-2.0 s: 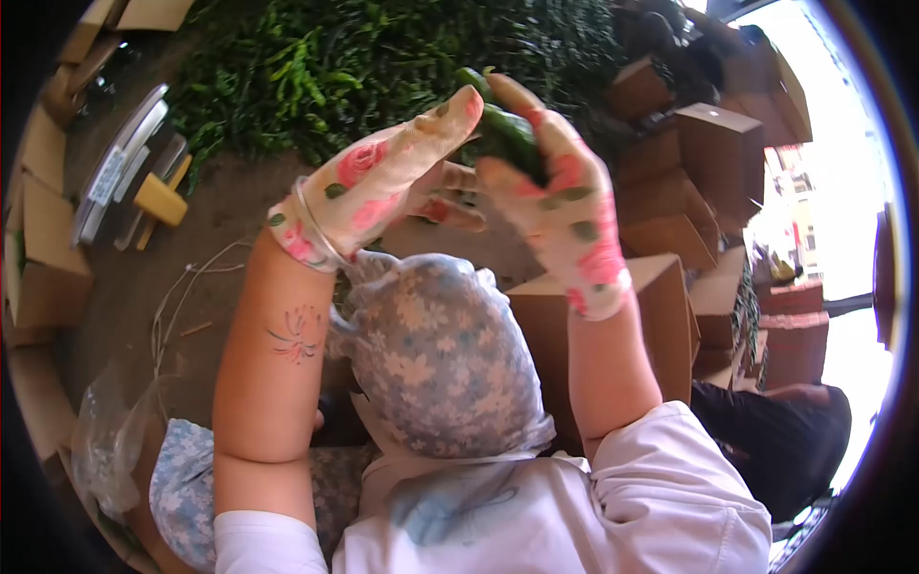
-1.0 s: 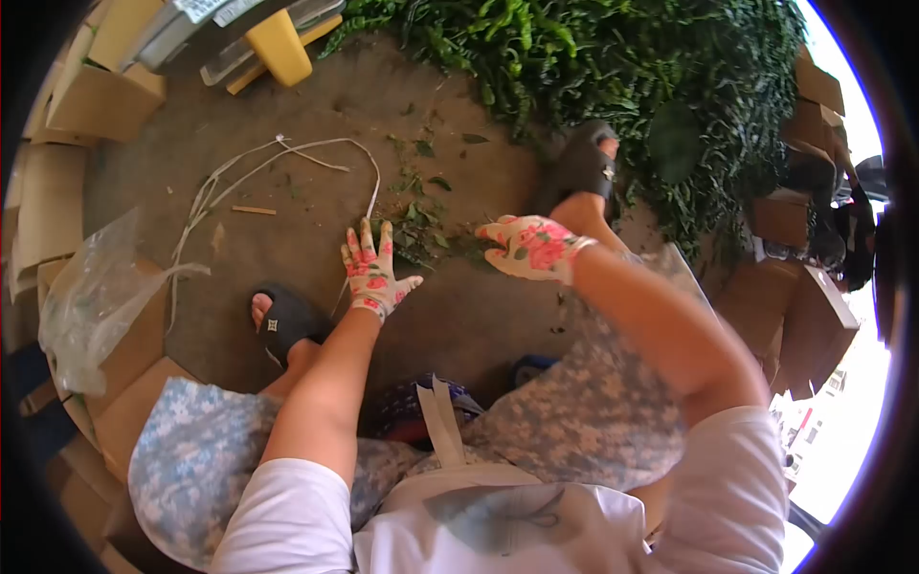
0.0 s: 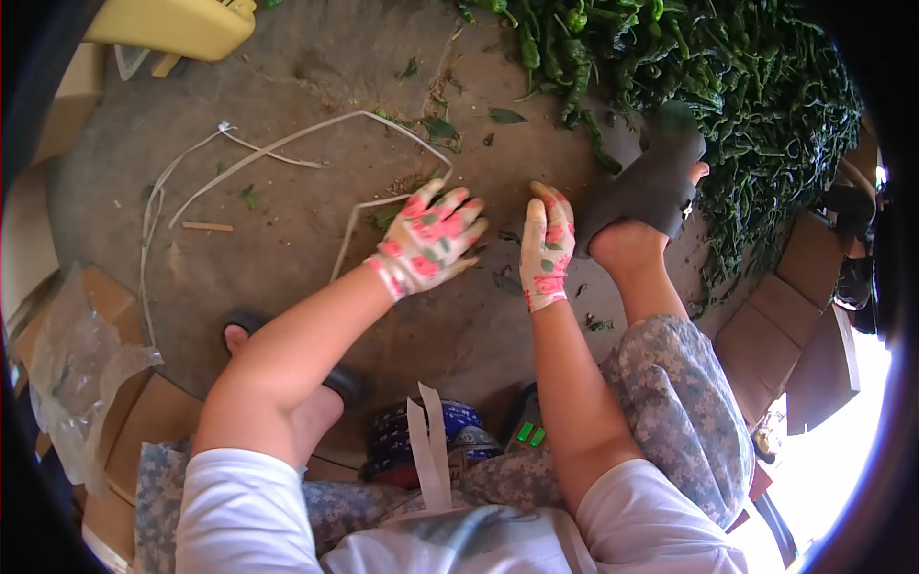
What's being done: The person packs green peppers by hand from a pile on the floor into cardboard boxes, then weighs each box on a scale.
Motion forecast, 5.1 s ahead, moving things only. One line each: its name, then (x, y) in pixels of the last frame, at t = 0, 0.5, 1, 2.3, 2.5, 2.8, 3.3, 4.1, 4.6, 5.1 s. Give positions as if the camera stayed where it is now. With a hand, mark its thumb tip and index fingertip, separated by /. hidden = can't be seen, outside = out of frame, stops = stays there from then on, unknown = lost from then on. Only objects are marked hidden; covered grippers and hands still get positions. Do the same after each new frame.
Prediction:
handful of leaf scraps: (457, 237) (421, 253) (183, 407) hidden hidden hidden hidden hidden hidden hidden
white plastic strap: (294, 139) (255, 145) (115, 248) (181, 201) stops
clear plastic bag: (79, 376) (79, 376) (79, 376) (79, 376) (43, 417) (47, 386) (51, 369) hidden hidden hidden
open cardboard box: (635, 500) (635, 500) (635, 500) (635, 500) (635, 500) (635, 500) (635, 500) (635, 500) (635, 500) (611, 441)
blue digital scale: (528, 423) (528, 423) (528, 423) (528, 423) (528, 423) (528, 423) (528, 423) (528, 423) (540, 456) (496, 373)
left hand: (472, 261)/(484, 224) (439, 284)/(442, 257) (236, 403)/(216, 363) unknown
right hand: (535, 204)/(535, 189) (519, 210)/(526, 193) (474, 244)/(471, 224) (228, 371)/(191, 287) (277, 495)/(195, 450) outside unknown

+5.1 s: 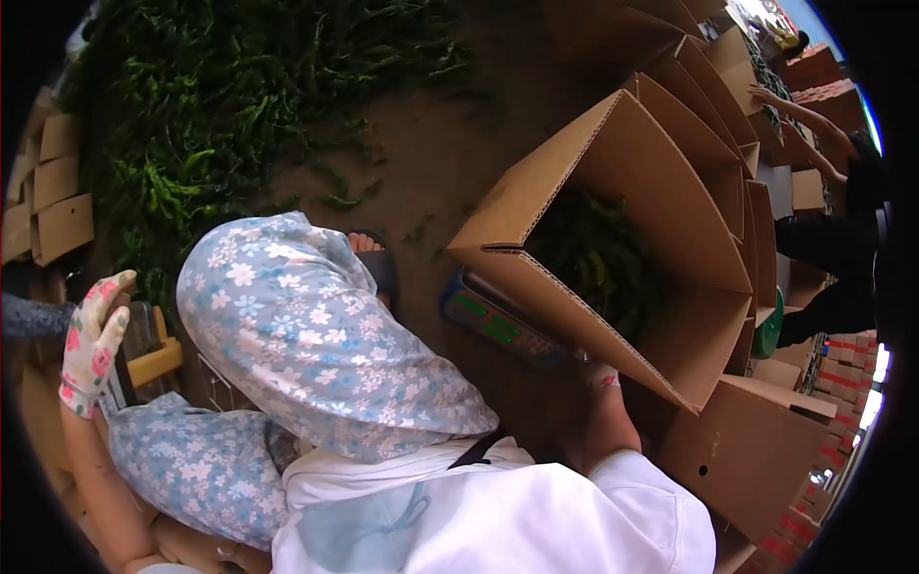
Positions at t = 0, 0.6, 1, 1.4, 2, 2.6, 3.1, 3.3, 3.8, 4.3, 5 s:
open cardboard box: (610, 251) (554, 143) (487, 67) stops
blue digital scale: (505, 323) (463, 243) (415, 173) (410, 161) stops
bunch of green peppers: hidden hidden hidden (228, 152) (221, 128) (142, 9) outside outside outside hidden hidden
left hand: (119, 312)/(126, 278) (137, 291)/(148, 254) (184, 234)/(188, 240) (176, 181)/(172, 206) (185, 129)/(183, 154) (96, 53)/(114, 64) outside unknown
right hand: (583, 353)/(585, 346) (551, 247)/(540, 242) (404, 205)/(393, 215) (285, 100)/(293, 113) (226, 131)/(251, 140) (135, 29)/outside outside outside (581, 2)/outside (344, 225)/(350, 194) (221, 165)/(249, 163)

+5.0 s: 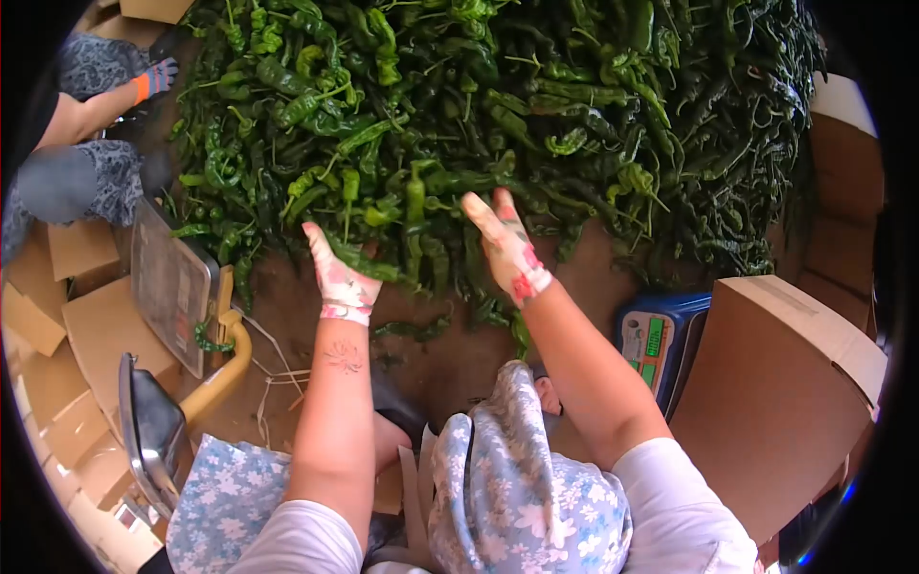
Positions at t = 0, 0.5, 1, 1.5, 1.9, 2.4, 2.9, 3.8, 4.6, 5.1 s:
bunch of green peppers: (409, 222) (385, 188) (750, 504) hidden hidden hidden hidden hidden hidden hidden
bunch of green peppers: hidden hidden hidden hidden (476, 311) (476, 311) (476, 311) (605, 183) hidden (804, 477)
left hand: (303, 225)/(342, 205) (334, 196)/(365, 189) outside/(647, 518) unknown
right hand: (472, 197)/(492, 190) (378, 180)/(396, 152) unknown

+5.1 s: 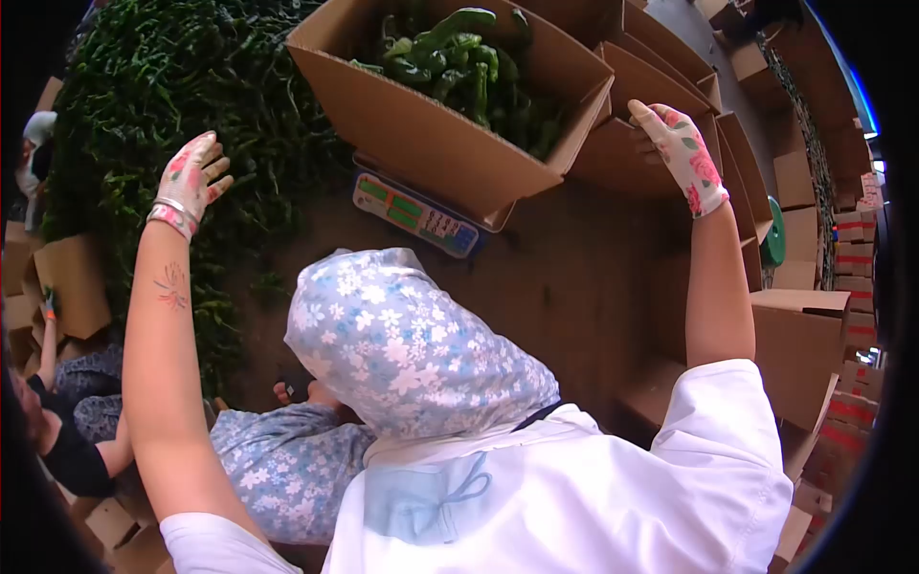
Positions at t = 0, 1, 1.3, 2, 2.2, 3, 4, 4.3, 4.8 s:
open cardboard box: (452, 100) (532, 133) (628, 294) (602, 334) (605, 343) (597, 317) (574, 443) (585, 360) (585, 360)
left hand: (209, 131)/(213, 131) (361, 44)/(329, 53) (605, 265)/(584, 262) (562, 315)/(545, 305) (585, 314)/(578, 294) (606, 323)/(602, 302) (614, 431)/(625, 419) (648, 395)/(677, 375) (120, 362)/(115, 334)
right hand: (633, 103)/(630, 126) (713, 248)/(713, 271) (703, 368)/(702, 383) (587, 349)/(592, 343) (663, 357)/(659, 357) (587, 486)/(594, 476) (556, 518)/(560, 528) (737, 429)/(749, 413) (623, 118)/(632, 72)

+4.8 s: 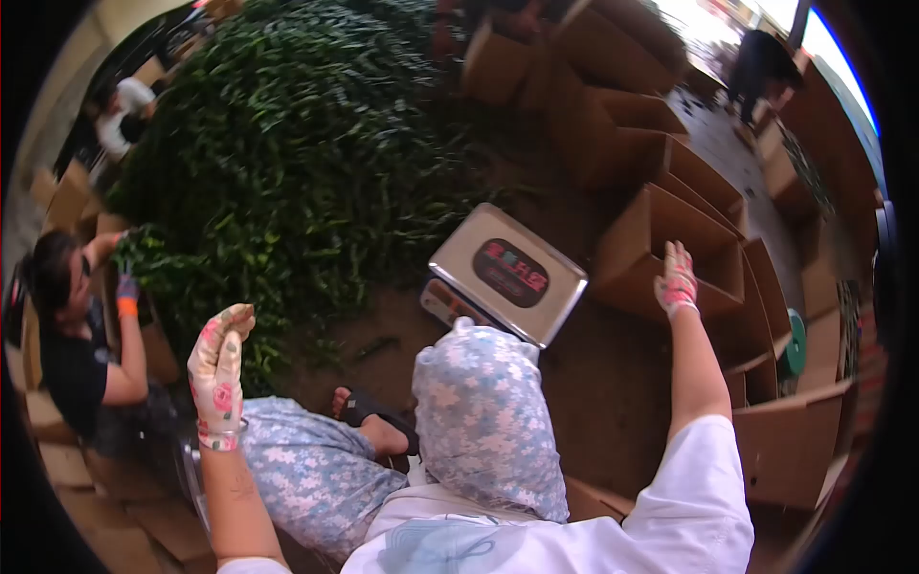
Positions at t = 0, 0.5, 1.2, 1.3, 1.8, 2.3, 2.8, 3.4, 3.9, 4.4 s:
open cardboard box: hidden hidden hidden hidden (84, 454) (222, 343) (279, 327) (276, 321) (253, 305) (259, 270)
left hand: (235, 329)/(240, 304) outside unknown
right hand: (661, 279)/(671, 244) (398, 244)/(387, 219) (241, 382)/(223, 386) (252, 386)/(233, 393) (165, 313)/(114, 299) (264, 284)/(254, 280) (302, 262)/(297, 261) (278, 253)/(281, 250) (272, 231)/(270, 233) (278, 195)/(279, 196)

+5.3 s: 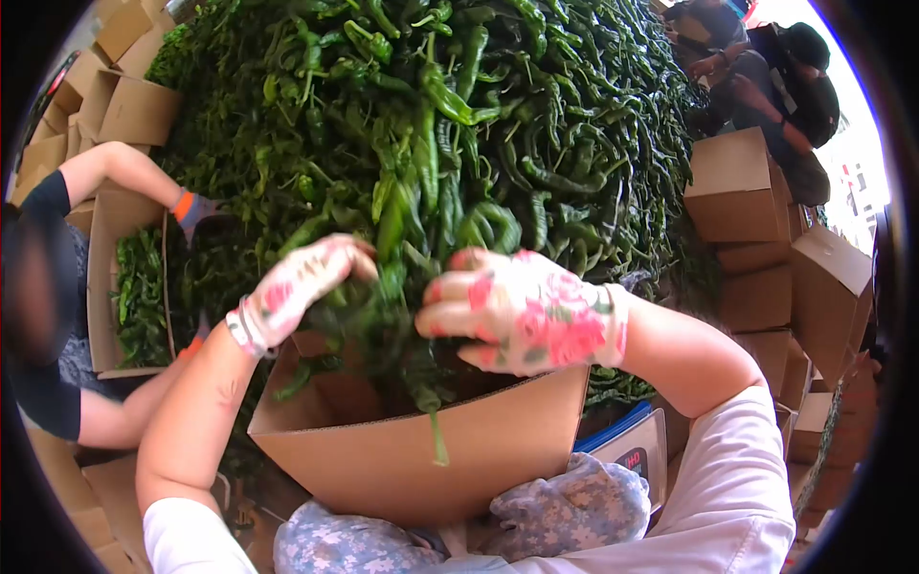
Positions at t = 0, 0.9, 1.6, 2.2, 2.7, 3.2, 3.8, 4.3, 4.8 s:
bunch of green peppers: hidden (408, 300) (449, 371) hidden hidden hidden hidden hidden hidden
bunch of green peppers: hidden hidden (446, 225) (429, 259) (380, 350) (380, 373) hidden hidden hidden
left hand: (352, 262)/(373, 275) (379, 204)/(387, 210) (321, 239)/(334, 234) (365, 252)/(354, 243) (351, 388)/(363, 386) (338, 233)/(334, 213) (117, 475)/(113, 466) unknown
right hand: (483, 351)/(442, 325) (401, 285)/(396, 206) (495, 263)/(505, 194) (491, 248)/(496, 179) (432, 412)/(407, 397) (461, 191)/(484, 163) (497, 182)/(499, 163) (474, 173)/(470, 169) (439, 359)/(400, 327)

